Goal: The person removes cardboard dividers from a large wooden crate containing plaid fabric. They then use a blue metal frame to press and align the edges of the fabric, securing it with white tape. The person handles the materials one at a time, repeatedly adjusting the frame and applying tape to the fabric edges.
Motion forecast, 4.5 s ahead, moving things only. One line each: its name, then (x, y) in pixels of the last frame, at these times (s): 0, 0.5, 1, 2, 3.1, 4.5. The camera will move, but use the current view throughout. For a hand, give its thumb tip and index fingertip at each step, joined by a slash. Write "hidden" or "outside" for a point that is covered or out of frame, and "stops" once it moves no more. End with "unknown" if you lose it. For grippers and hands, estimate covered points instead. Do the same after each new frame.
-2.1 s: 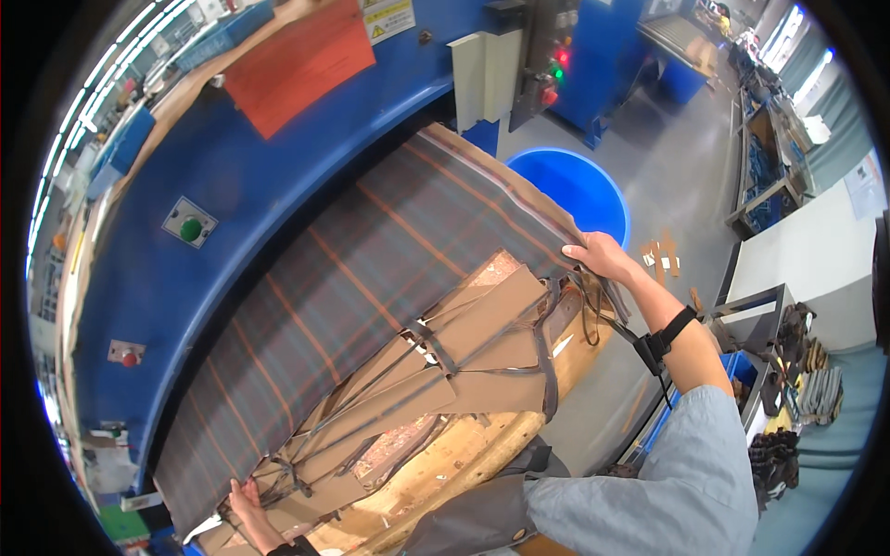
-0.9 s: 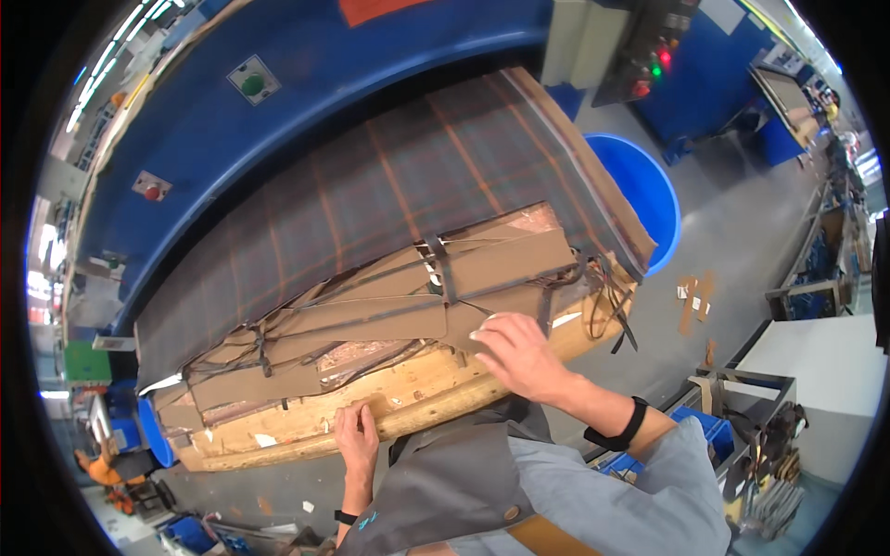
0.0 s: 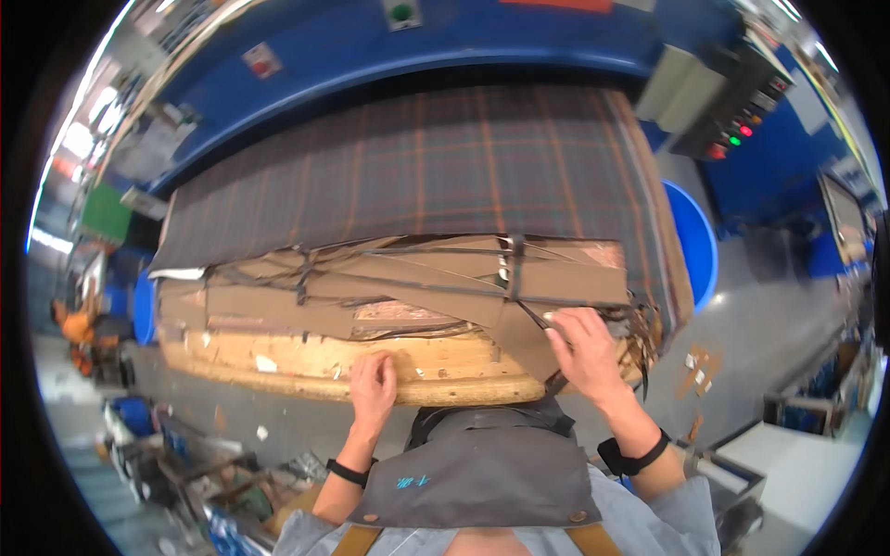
plaid fabric sheet: (424, 170) (424, 170) (424, 170) (424, 170) (406, 174) (433, 159)
long brown cardboard strip: (424, 272) (403, 285) (411, 265) (779, 280) (613, 238) (588, 229)
left hand: (389, 361)/(388, 356) (448, 332)/(439, 306) (454, 337)/(450, 330) (661, 325)/(668, 279) (614, 256)/(607, 244) (620, 259)/(613, 247)
right hand: (549, 335)/(553, 321) (464, 293)/(466, 280) (467, 248)/(479, 239) (796, 268)/(789, 261) (646, 270)/(640, 262) (623, 213)/(629, 203)

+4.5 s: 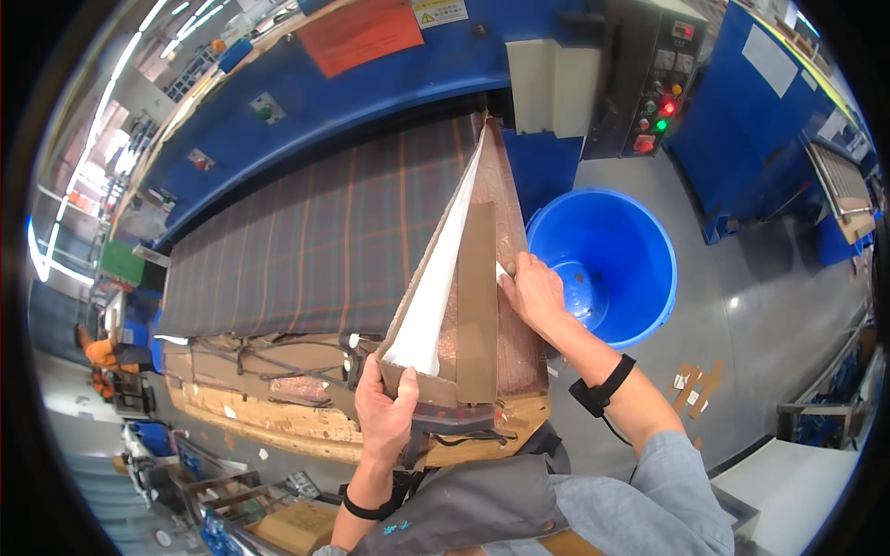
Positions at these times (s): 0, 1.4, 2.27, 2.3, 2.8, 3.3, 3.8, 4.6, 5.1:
long brown cardboard strip: (477, 299) (498, 279) (497, 233) (498, 232) hidden hidden hidden hidden hidden
wide brown cardboard strip: hidden hidden hidden hidden hidden hidden hidden (335, 359) (314, 364)
left hand: (411, 369)/(407, 356) (424, 377)/(415, 365) (433, 395)/(423, 379) (437, 393)/(427, 378) (522, 384)/(514, 371) (543, 386)/(537, 356) (335, 339)/(329, 325) (342, 357)/(339, 346) (308, 356)/(302, 352)
right hand: (504, 283)/(515, 269) (502, 213)/(511, 214) (496, 143)/(499, 142) (499, 140)/(503, 137) (420, 272)/(419, 259) (430, 367)/(423, 343) (425, 396)/(420, 370) (478, 381)/(478, 366) (482, 387)/(482, 372)

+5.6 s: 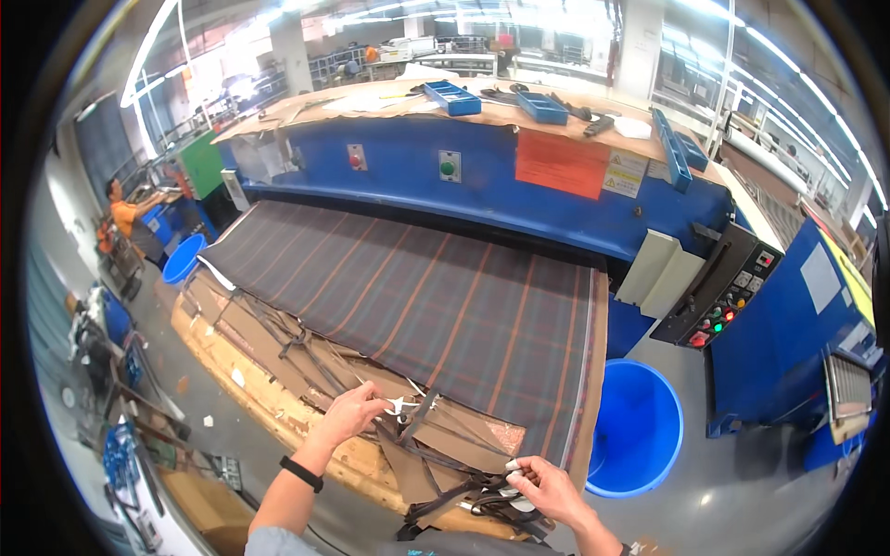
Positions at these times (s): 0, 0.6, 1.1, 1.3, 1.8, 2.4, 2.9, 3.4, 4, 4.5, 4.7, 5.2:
plaid fabric sheet: (417, 299) (417, 299) (417, 299) (424, 313) (392, 285) (402, 296) (423, 308) stops
wide brown cardboard strip: (389, 399) (472, 434) (713, 466) (702, 463) (585, 458) (528, 432) (533, 464) (547, 460) hidden hidden hidden hidden
left hand: (380, 414)/(387, 406) (515, 462)/(536, 449) (543, 523)/(564, 475) (529, 500)/(546, 471) (473, 436)/(470, 435) (493, 448)/(488, 446) (525, 482)/(530, 470) (518, 501)/(530, 476) (520, 509)/(528, 486) (543, 510)/(544, 468) (535, 502)/(544, 458) (494, 461)/(495, 430)
right hand: (510, 479)/(513, 466) (521, 469)/(523, 440) (719, 479)/(712, 475) (711, 478)/(703, 475) (625, 459)/(621, 464) (563, 383)/(564, 388) (566, 373)/(568, 370) (574, 376)/(574, 372) (581, 380)/(581, 378) (593, 380)/(597, 380) (587, 390)/(600, 379) (593, 429)/(606, 410)

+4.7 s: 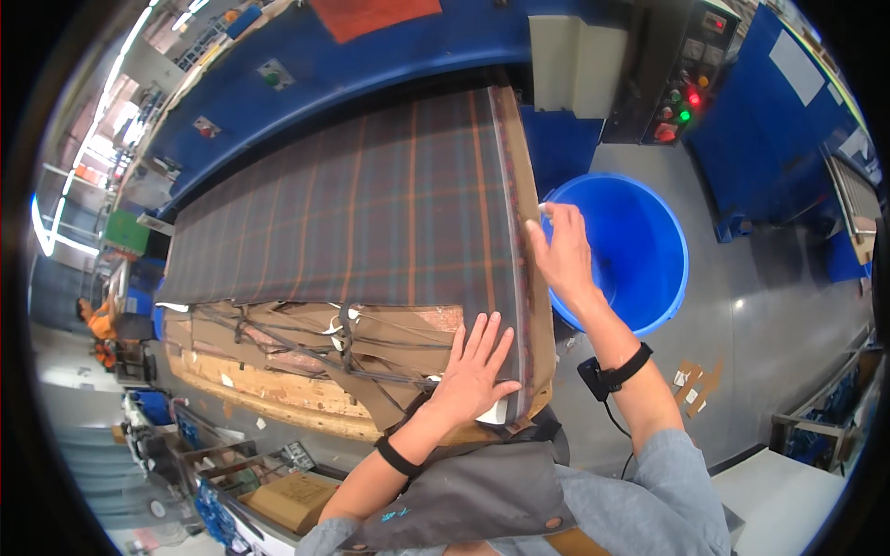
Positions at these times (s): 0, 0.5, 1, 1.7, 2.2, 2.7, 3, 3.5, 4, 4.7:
plaid fabric sheet: (359, 211) (359, 211) (359, 211) (359, 211) (359, 211) (357, 212) (336, 206) (313, 201) (320, 202) (354, 214)
curved brown cardboard strip: hidden (208, 342) (225, 350) (307, 355) (603, 328) (687, 294) (663, 231) (496, 204) (465, 227) hidden
left hand: (517, 385)/(507, 329) (443, 355)/(427, 320) (275, 363)/(266, 351) (393, 420)/(398, 406) (533, 426)/(528, 371) (489, 367)/(487, 357) (400, 343)/(399, 343) (351, 341)/(351, 341) (392, 353)/(384, 349) (529, 420)/(534, 378)
right hand: (531, 230)/(543, 211) (557, 276)/(565, 248) (580, 281)/(586, 257) (418, 340)/(409, 365) (644, 288)/(628, 279) (701, 281)/(688, 272) (667, 205)/(659, 193) (495, 225)/(508, 203) (464, 203)/(476, 183) (555, 273)/(562, 251)

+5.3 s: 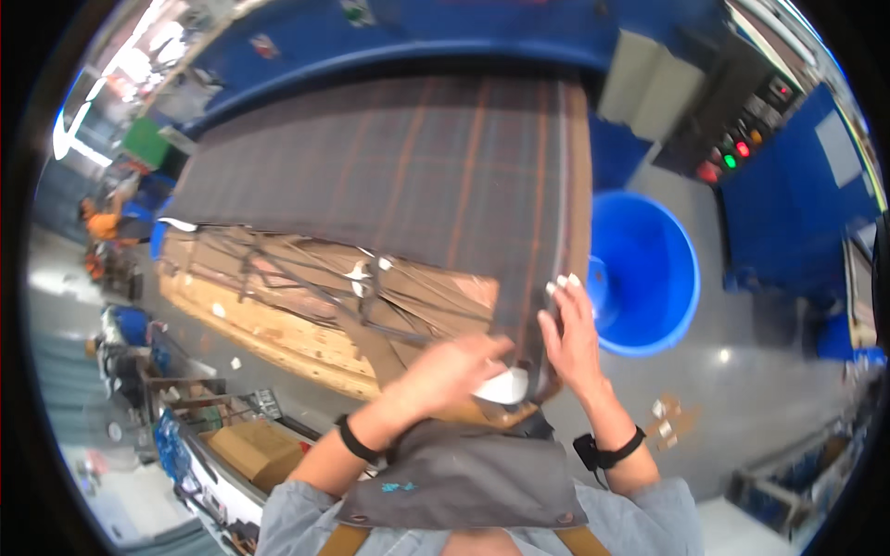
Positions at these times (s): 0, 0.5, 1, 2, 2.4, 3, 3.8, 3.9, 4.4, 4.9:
long blue metal frame: hidden hidden hidden hidden hidden outside outside outside outside (794, 37)
left hand: (500, 371)/(506, 345) (482, 393)/(507, 366) (486, 323)/(505, 285) (502, 287)/(521, 248) unknown
right hand: (546, 318)/(557, 290) (525, 391)/(553, 377) (588, 358)/(608, 348) (584, 137)/(599, 145) (574, 143)/(602, 125) (540, 180)/(561, 154) outside outside outside (812, 68)/(793, 64)

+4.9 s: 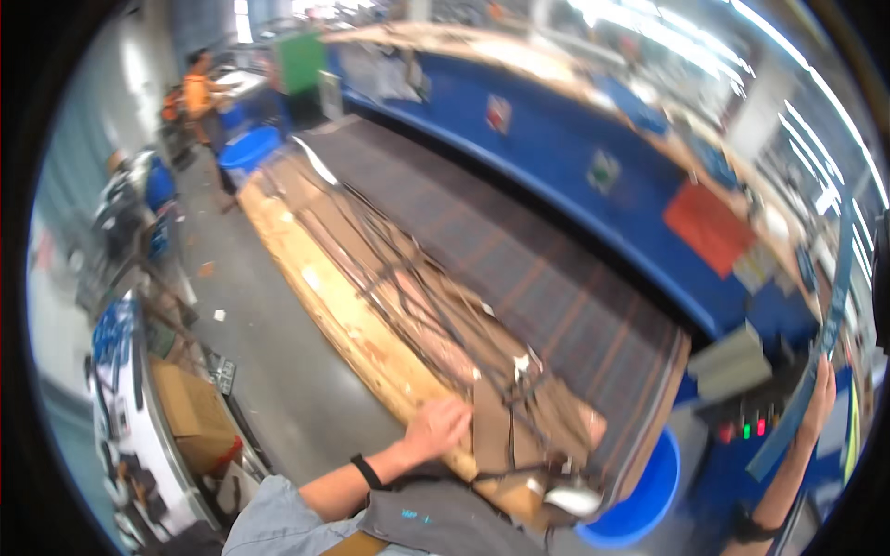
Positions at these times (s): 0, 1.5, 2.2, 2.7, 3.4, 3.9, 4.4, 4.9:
long blue metal frame: (823, 341) (643, 410) (639, 408) stops
left hand: (466, 418)/(466, 411) (572, 498)/(584, 478) (563, 485)/(573, 476) (569, 485)/(598, 451) (570, 488)/(593, 446) (569, 488)/(593, 446) (564, 492)/(605, 447) (566, 493)/(604, 450)
right hand: (823, 360)/(814, 355) (635, 423)/(645, 426) (634, 451)/(639, 447) (615, 474)/(627, 467) (625, 433)/(634, 422) stops

